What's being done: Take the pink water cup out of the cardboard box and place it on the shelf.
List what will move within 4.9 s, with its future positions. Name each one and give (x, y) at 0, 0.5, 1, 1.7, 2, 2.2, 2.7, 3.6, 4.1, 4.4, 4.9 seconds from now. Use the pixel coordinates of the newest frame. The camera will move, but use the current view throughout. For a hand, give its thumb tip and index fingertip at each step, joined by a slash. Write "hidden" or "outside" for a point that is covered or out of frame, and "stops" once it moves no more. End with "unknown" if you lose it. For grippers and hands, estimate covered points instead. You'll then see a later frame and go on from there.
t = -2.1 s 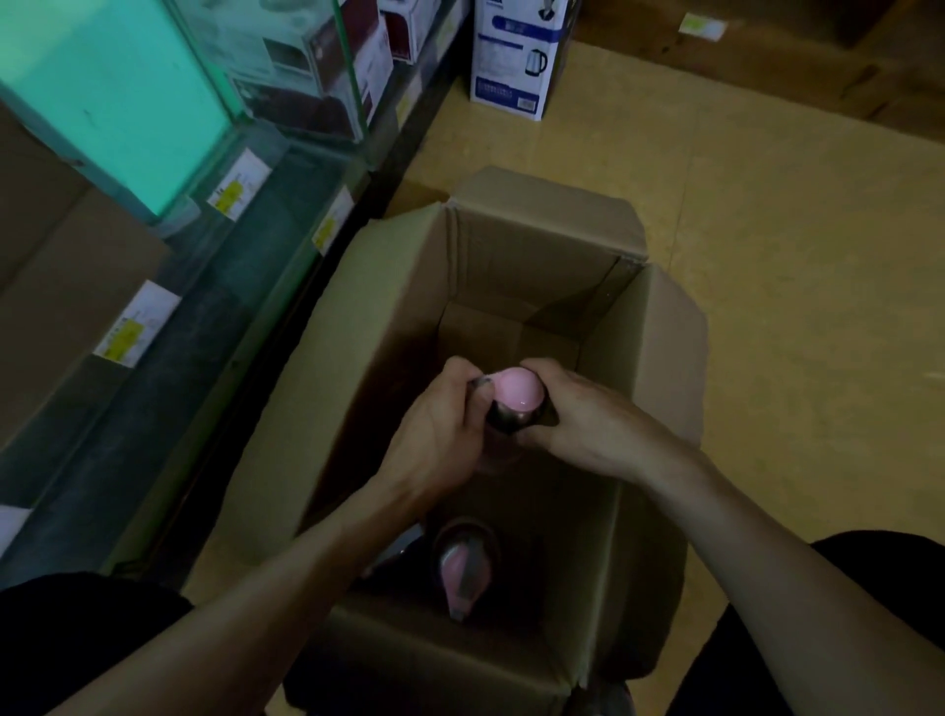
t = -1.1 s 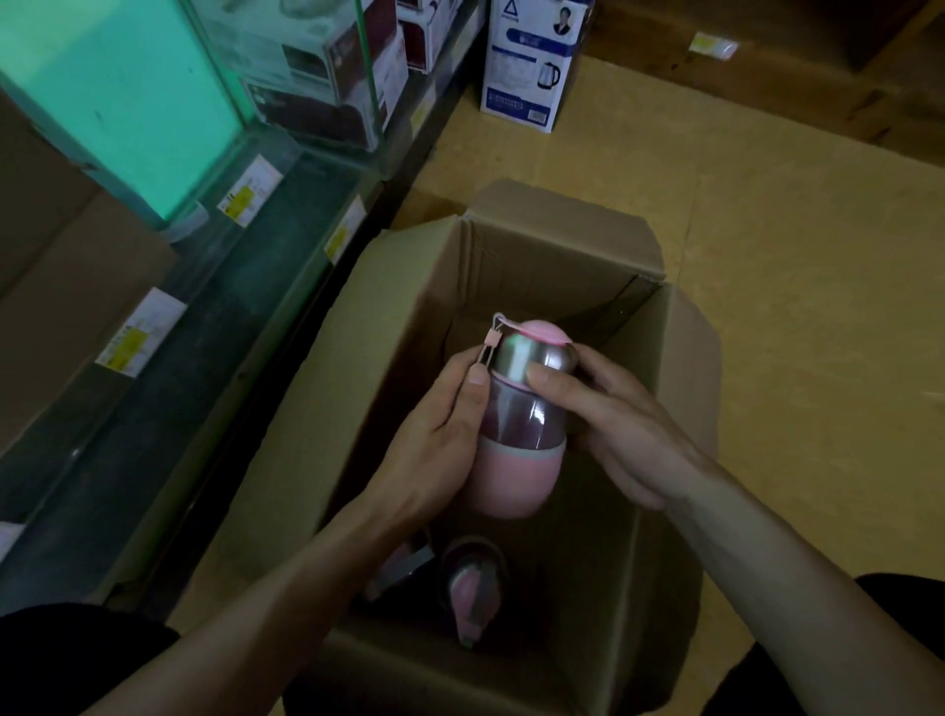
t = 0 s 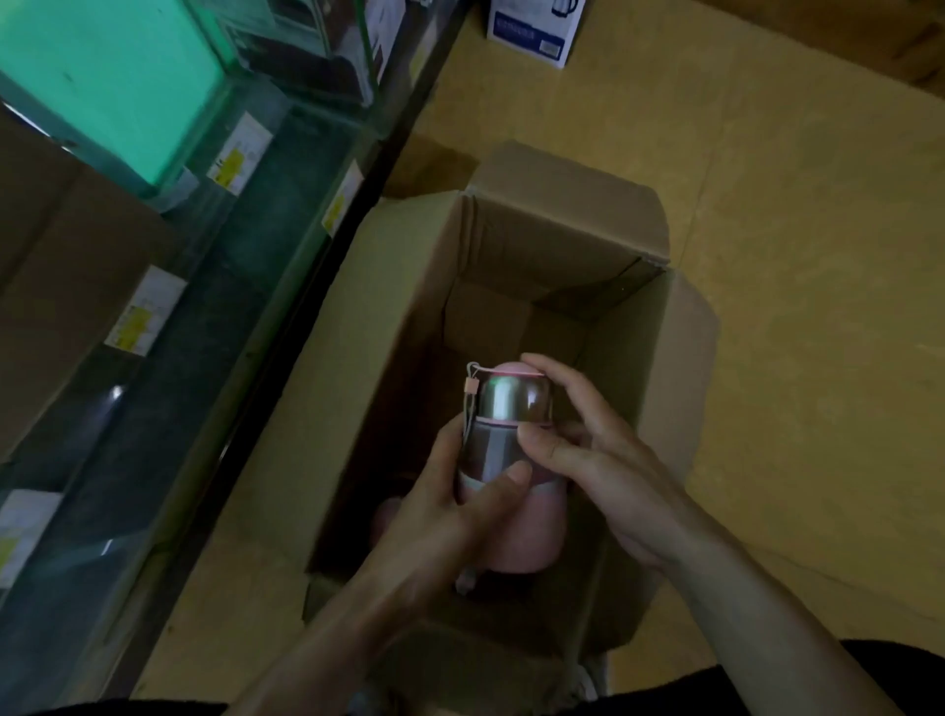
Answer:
pink water cup with steel lid: (514, 466) (578, 519) hidden hidden hidden hidden hidden hidden hidden hidden hidden
left hand: (527, 465)/(501, 401) (600, 552)/(551, 418) unknown
right hand: (515, 426)/(523, 350) (626, 376)/(593, 338) unknown

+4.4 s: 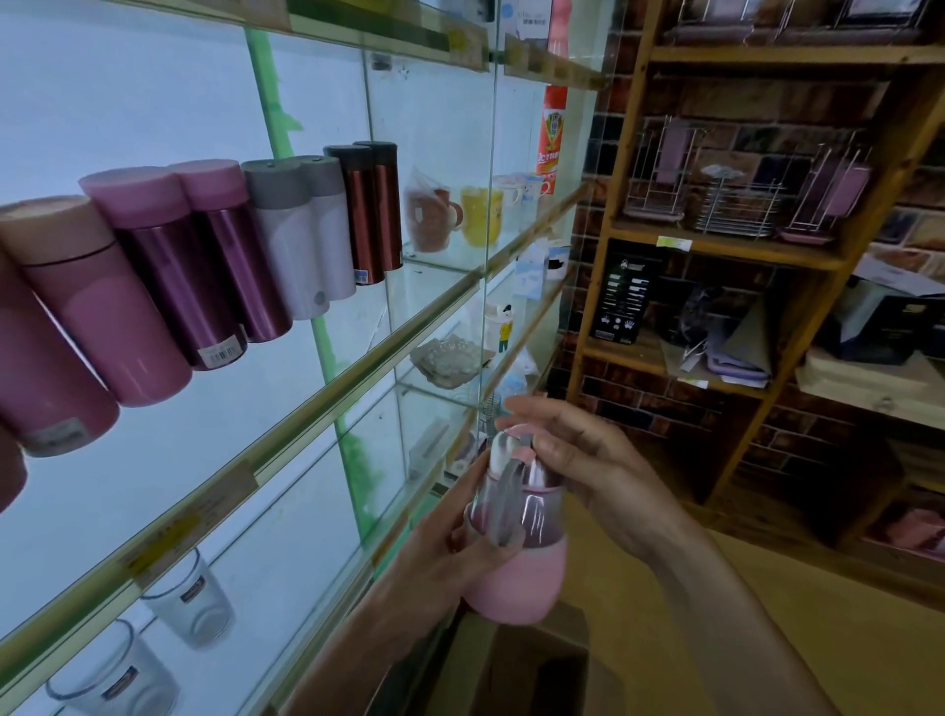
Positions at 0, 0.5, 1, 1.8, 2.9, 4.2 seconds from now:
pink water cup with steel lid: (518, 527) (501, 518) (482, 493) (437, 448) (183, 386) (4, 462)
left hand: (521, 531)/(513, 449) (521, 526)/(517, 472) (463, 492)/(459, 429) (436, 455)/(415, 389) (156, 386)/(119, 346) outside
right hand: (532, 440)/(507, 408) (487, 433)/(479, 402) (486, 448)/(476, 401) (440, 412)/(421, 372) (196, 340)/(140, 348) outside

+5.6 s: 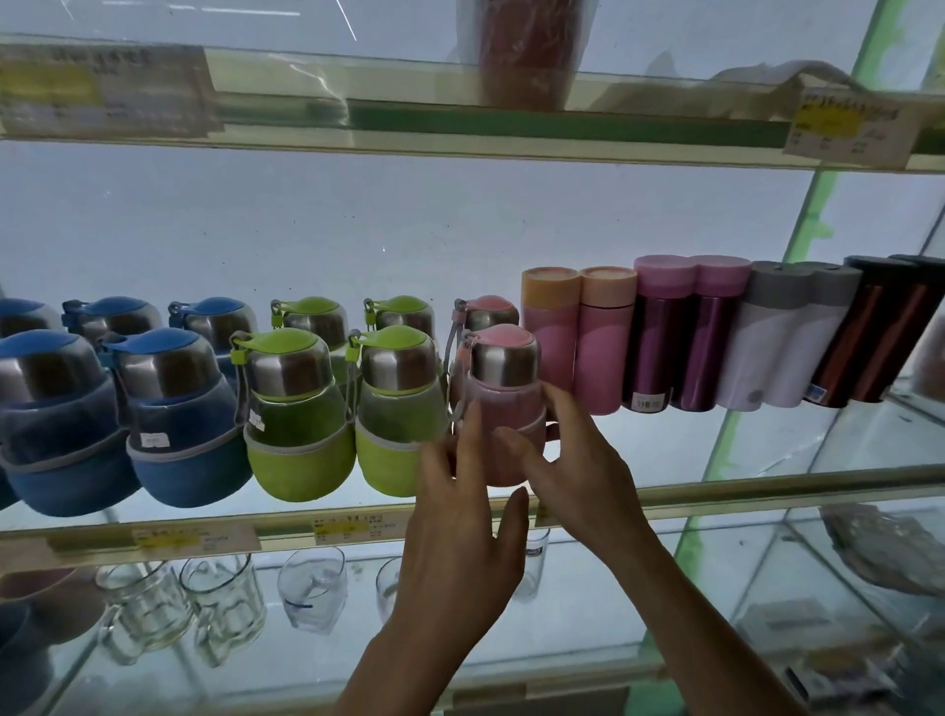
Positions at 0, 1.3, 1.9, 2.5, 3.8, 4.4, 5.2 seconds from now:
left hand: (520, 495)/(479, 392) (782, 687)/(799, 626) outside outside outside outside outside
right hand: (498, 429)/(526, 384) (792, 684)/(801, 644) outside outside outside outside outside

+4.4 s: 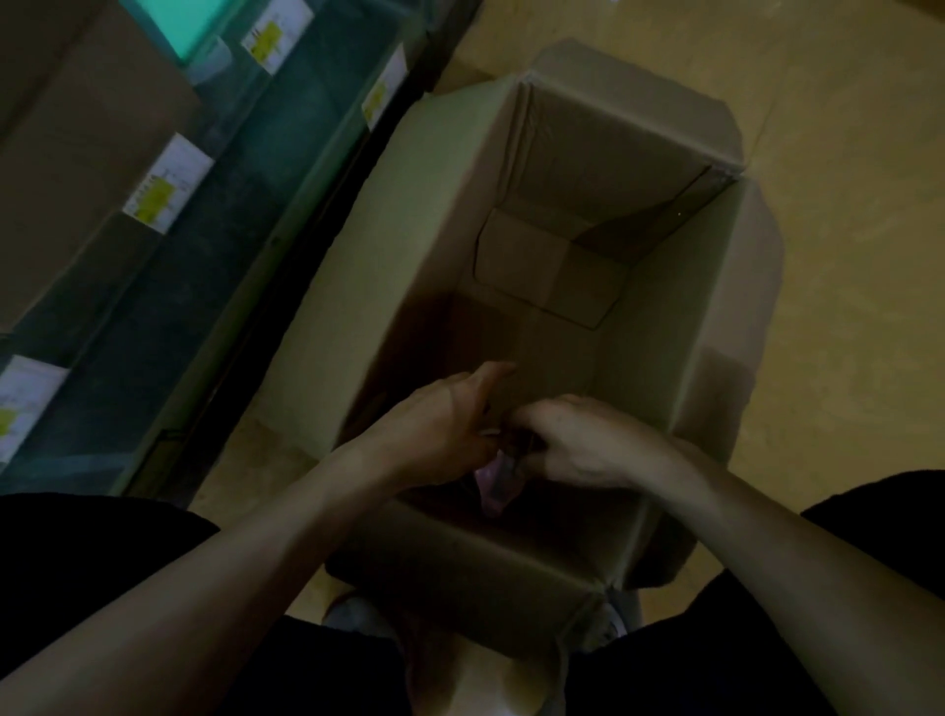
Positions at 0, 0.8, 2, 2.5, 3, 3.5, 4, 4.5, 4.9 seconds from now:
pink water cup with steel lid: (502, 461) (510, 425) (552, 361) (546, 322) (570, 307) (550, 299) (536, 281) (626, 399) hidden
left hand: (508, 437)/(515, 351) (515, 448)/(519, 397) (534, 308)/(560, 311) (514, 237)/(538, 235) (504, 235)/(529, 238) (572, 292)/(544, 227) (577, 290)/(521, 214) (774, 452)/(580, 242) unknown
right hand: (512, 465)/(503, 446) (513, 412)/(512, 404) (551, 286)/(537, 251) (521, 357)/(546, 265) (552, 310)/(561, 238) (577, 242)/(559, 243) (560, 226)/(534, 222) (781, 253)/(599, 266) unknown

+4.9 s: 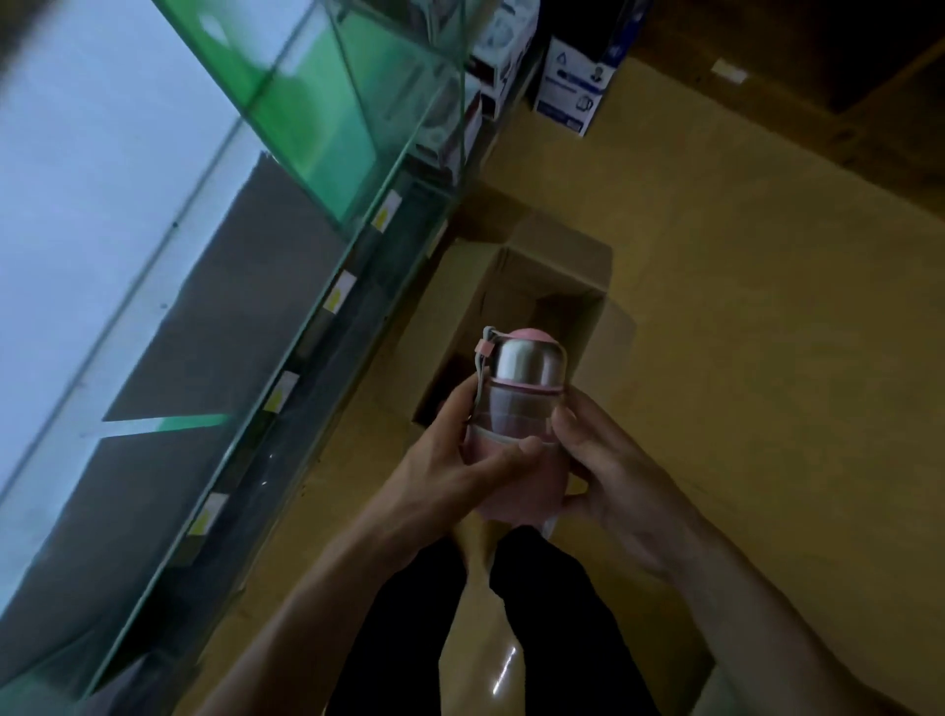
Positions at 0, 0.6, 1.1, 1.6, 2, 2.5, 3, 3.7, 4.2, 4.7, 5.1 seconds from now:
pink water cup with steel lid: (520, 427) (563, 313) hidden hidden hidden hidden hidden hidden hidden hidden hidden

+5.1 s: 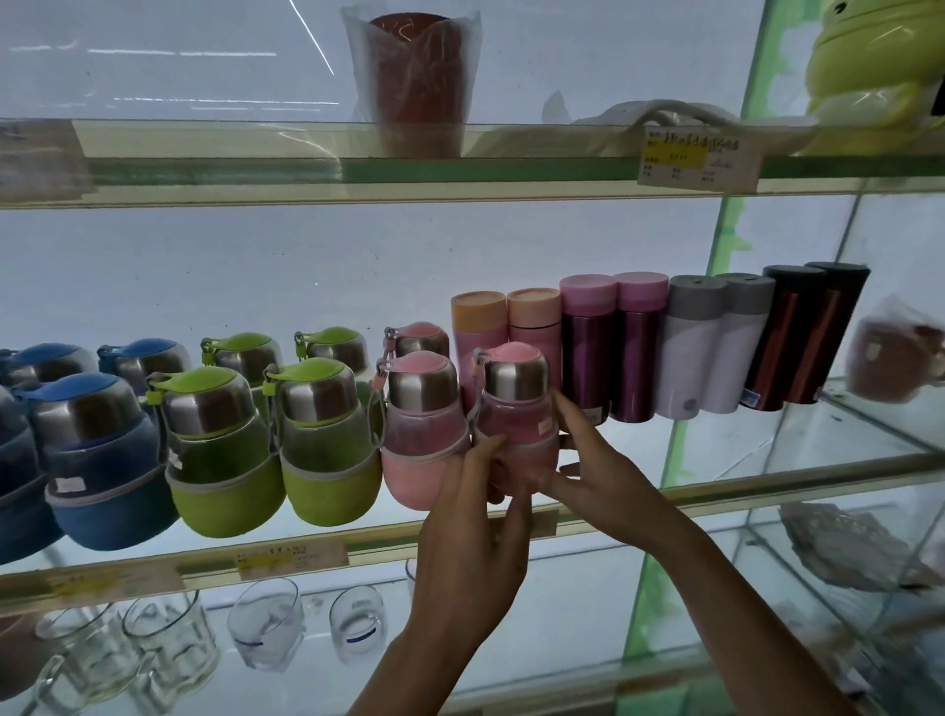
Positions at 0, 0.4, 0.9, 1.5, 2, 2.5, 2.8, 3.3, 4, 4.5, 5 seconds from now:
left hand: (522, 487)/(519, 441) (562, 496)/(565, 447) (665, 566)/(675, 509) outside outside outside outside outside outside outside outside
right hand: (520, 467)/(532, 383) (563, 462)/(565, 405) (682, 561)/(690, 496) outside outside outside outside outside outside outside outside

